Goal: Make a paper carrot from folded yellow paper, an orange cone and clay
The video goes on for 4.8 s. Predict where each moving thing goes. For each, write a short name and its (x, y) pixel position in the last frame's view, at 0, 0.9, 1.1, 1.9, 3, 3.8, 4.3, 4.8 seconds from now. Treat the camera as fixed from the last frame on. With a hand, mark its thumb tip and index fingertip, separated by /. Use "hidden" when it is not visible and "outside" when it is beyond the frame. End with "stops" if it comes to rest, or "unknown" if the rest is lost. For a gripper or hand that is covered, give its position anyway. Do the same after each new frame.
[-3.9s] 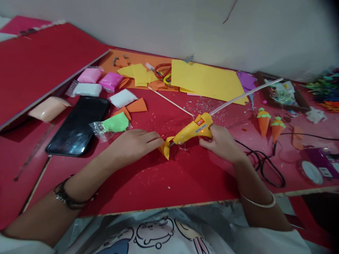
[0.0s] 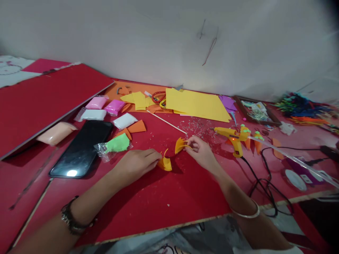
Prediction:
bundle of curved yellow paper petals: (180, 145) (185, 145) (185, 144) (175, 152) (172, 158) stops
left hand: (156, 162)/(158, 161) (157, 161)/(158, 162) (156, 162)/(158, 161) (158, 163)/(160, 165) (158, 163)/(160, 164) (158, 161)/(160, 162) (159, 159)/(161, 158) (171, 171)/(166, 162)
right hand: (188, 146)/(189, 145) (193, 148)/(190, 145) (192, 147)/(190, 146) (179, 159)/(182, 162) (178, 164)/(180, 168) stops

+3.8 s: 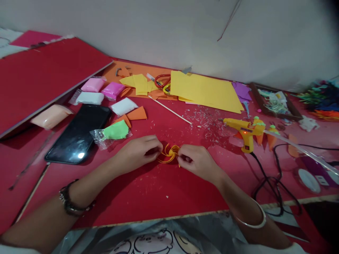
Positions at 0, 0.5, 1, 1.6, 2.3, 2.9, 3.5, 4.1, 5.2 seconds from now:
left hand: (158, 152)/(160, 153) (160, 150)/(161, 149) (172, 164)/(167, 153) (163, 155)/(167, 155) (166, 159)/(170, 158) stops
right hand: (179, 157)/(182, 162) (181, 157)/(184, 161) (180, 156)/(182, 161) (179, 157)/(182, 160) (178, 158)/(171, 156) (179, 159)/(174, 159) (193, 146)/(190, 147) (179, 158)/(174, 158) (201, 140)/(200, 140)

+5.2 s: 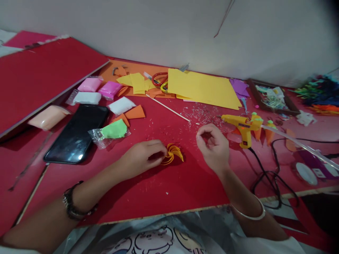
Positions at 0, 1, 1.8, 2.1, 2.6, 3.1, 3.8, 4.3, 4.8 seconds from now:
bundle of curved yellow paper petals: (169, 157) (169, 155) (169, 154) (169, 155) (170, 161) (168, 164) (167, 156) (168, 160) (169, 160)
bundle of curved yellow paper petals: (176, 151) (176, 148) (176, 147) (173, 146) (173, 152) (174, 168) (173, 160) stops
right hand: (199, 136)/(198, 137) (195, 139)/(196, 144) (189, 149)/(185, 147) (181, 156)/(174, 152) (179, 158)/(171, 155) (176, 163)/(170, 161) (178, 154)/(175, 154) (175, 156)/(173, 155) (175, 155)/(171, 154)

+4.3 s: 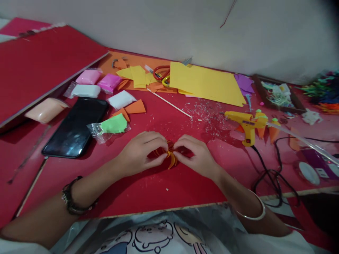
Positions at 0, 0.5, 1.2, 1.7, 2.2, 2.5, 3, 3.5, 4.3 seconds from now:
bundle of curved yellow paper petals: (174, 158) (173, 156) (173, 152) (173, 153) (172, 152) (172, 152) (171, 152) (171, 152) (175, 161)
right hand: (176, 152)/(174, 152) (176, 152)/(172, 150) (177, 150)/(172, 150) (177, 150)/(172, 150) (175, 154)/(170, 153) (174, 155)/(168, 155) (175, 156)/(168, 157) (174, 157)/(169, 158) (175, 157)/(171, 155)

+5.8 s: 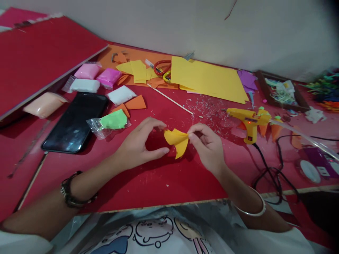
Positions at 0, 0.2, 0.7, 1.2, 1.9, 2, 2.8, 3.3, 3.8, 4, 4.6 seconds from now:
bundle of curved yellow paper petals: (175, 139) (177, 136) (170, 136) (173, 137) (171, 136) (171, 135) (167, 135) (168, 137) (176, 133) (175, 133) (197, 120)
bundle of curved yellow paper petals: (180, 143) (181, 141) (174, 140) (177, 136) (177, 135) (176, 133) (171, 131) (172, 137) (180, 138) (178, 138) (200, 124)
left hand: (167, 148)/(166, 130) (170, 147)/(167, 131) (167, 140)/(163, 136) (163, 143)/(167, 135) (163, 142)/(165, 138) (163, 141)/(165, 138) (159, 134)/(159, 136) (164, 138)/(162, 136) (162, 137)/(159, 136) (160, 135)/(151, 147) (155, 131)/(154, 134)
right hand: (190, 135)/(188, 135) (191, 131)/(191, 130) (186, 134)/(185, 133) (181, 139)/(182, 135) (180, 143)/(180, 137) (181, 143)/(180, 137) (179, 143)/(180, 139) (180, 145)/(180, 140) (189, 135)/(190, 134) (188, 136)/(188, 134) (208, 124)/(210, 124)

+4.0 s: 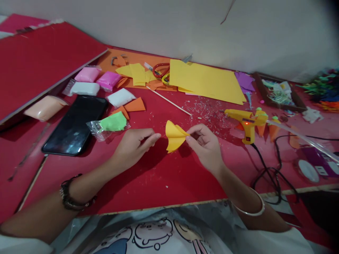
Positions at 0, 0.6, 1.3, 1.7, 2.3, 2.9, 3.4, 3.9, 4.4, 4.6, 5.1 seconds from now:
bundle of curved yellow paper petals: (174, 134) (196, 121) (168, 144) (165, 154) (159, 150) (160, 165) (161, 167) (159, 178) (172, 153) (170, 138) (179, 140)
bundle of curved yellow paper petals: (177, 140) (198, 125) (172, 146) (170, 154) (164, 150) (164, 164) (165, 166) (162, 176) (176, 150) (176, 136) (187, 136)
left hand: (159, 136)/(150, 148) (154, 133)/(154, 135) (174, 160)/(175, 128) (171, 159)/(174, 150) (171, 156)/(172, 146) (172, 183)/(175, 173) (173, 184)/(178, 173) (167, 188)/(175, 180) (175, 161)/(176, 162) (171, 151)/(168, 166) (171, 149)/(169, 161)
right hand: (187, 137)/(187, 135) (207, 126)/(209, 126) (179, 153)/(177, 153) (174, 162)/(174, 152) (173, 162)/(171, 146) (169, 177)/(157, 152) (166, 174)/(157, 162) (163, 180)/(157, 169) (173, 155)/(173, 146) (175, 148)/(176, 136) (181, 145)/(182, 127)

